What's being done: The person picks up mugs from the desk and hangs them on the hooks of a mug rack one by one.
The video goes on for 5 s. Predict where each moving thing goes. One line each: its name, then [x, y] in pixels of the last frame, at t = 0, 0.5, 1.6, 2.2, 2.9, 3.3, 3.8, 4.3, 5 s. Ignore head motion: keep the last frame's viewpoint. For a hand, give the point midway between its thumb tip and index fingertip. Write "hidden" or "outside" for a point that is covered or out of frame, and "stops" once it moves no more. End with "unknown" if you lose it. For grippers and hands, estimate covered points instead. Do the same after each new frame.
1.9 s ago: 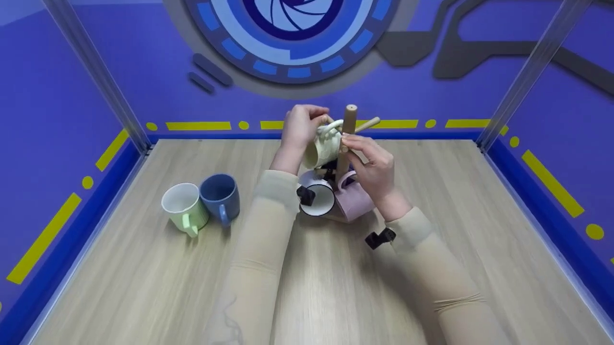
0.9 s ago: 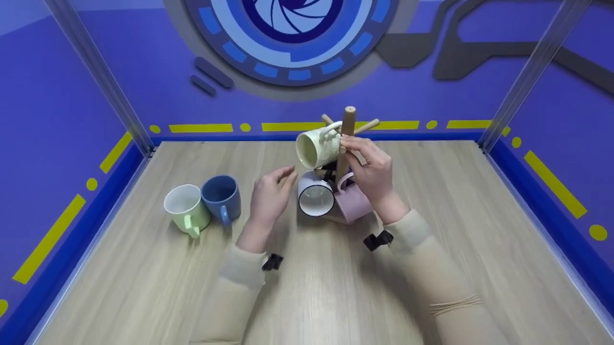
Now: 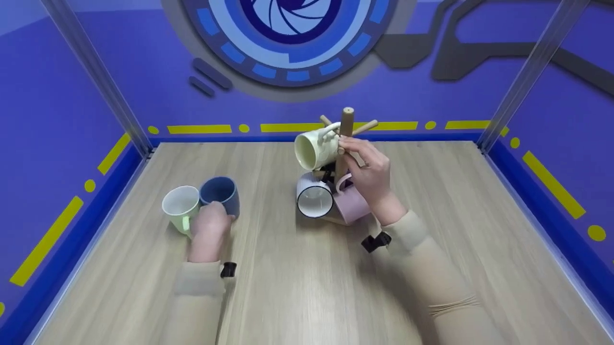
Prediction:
blue mug: [220, 196] [238, 199] [276, 204] [318, 208] [329, 196] [340, 179] [342, 175] [339, 173] [351, 171]
left hand: [231, 219] [228, 212] [266, 193] [312, 197] [318, 181] [322, 180] [326, 176] [323, 176] [347, 155]
right hand: [343, 151] [343, 151] [344, 152] [324, 204] [346, 200] [362, 179] [363, 170] [359, 170] [357, 173]

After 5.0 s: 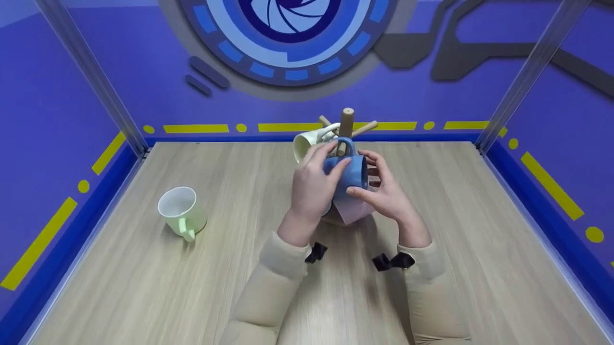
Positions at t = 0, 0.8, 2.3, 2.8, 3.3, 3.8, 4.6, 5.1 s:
blue mug: [351, 172] [351, 179] [319, 170] [321, 156] [316, 155] stops
wooden mug rack: [343, 148] [345, 133] [344, 156] stops
left hand: [347, 156] [354, 152] [327, 133] [330, 123] [329, 122] [312, 135] [221, 188] [189, 226]
right hand: [357, 174] [375, 126] [361, 153] [347, 157] unknown

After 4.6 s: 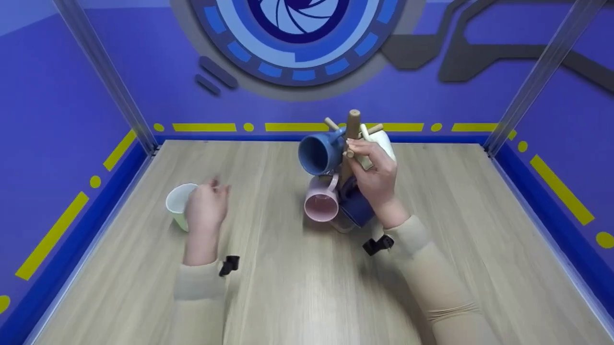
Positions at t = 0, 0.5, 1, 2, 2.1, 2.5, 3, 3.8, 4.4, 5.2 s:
light green ribbed mug: [179, 204] [192, 205] [197, 206] [240, 199] [249, 197] [295, 197] [319, 209] [337, 199] [350, 179] [349, 180]
left hand: [227, 185] [195, 222] [189, 231] [228, 196] [238, 194] [283, 191] [312, 200] [327, 188] [336, 181] [335, 182]
right hand: [351, 155] [351, 155] [351, 155] [350, 155] [351, 155] [350, 155] [343, 176] [354, 201] [372, 172] [369, 175]

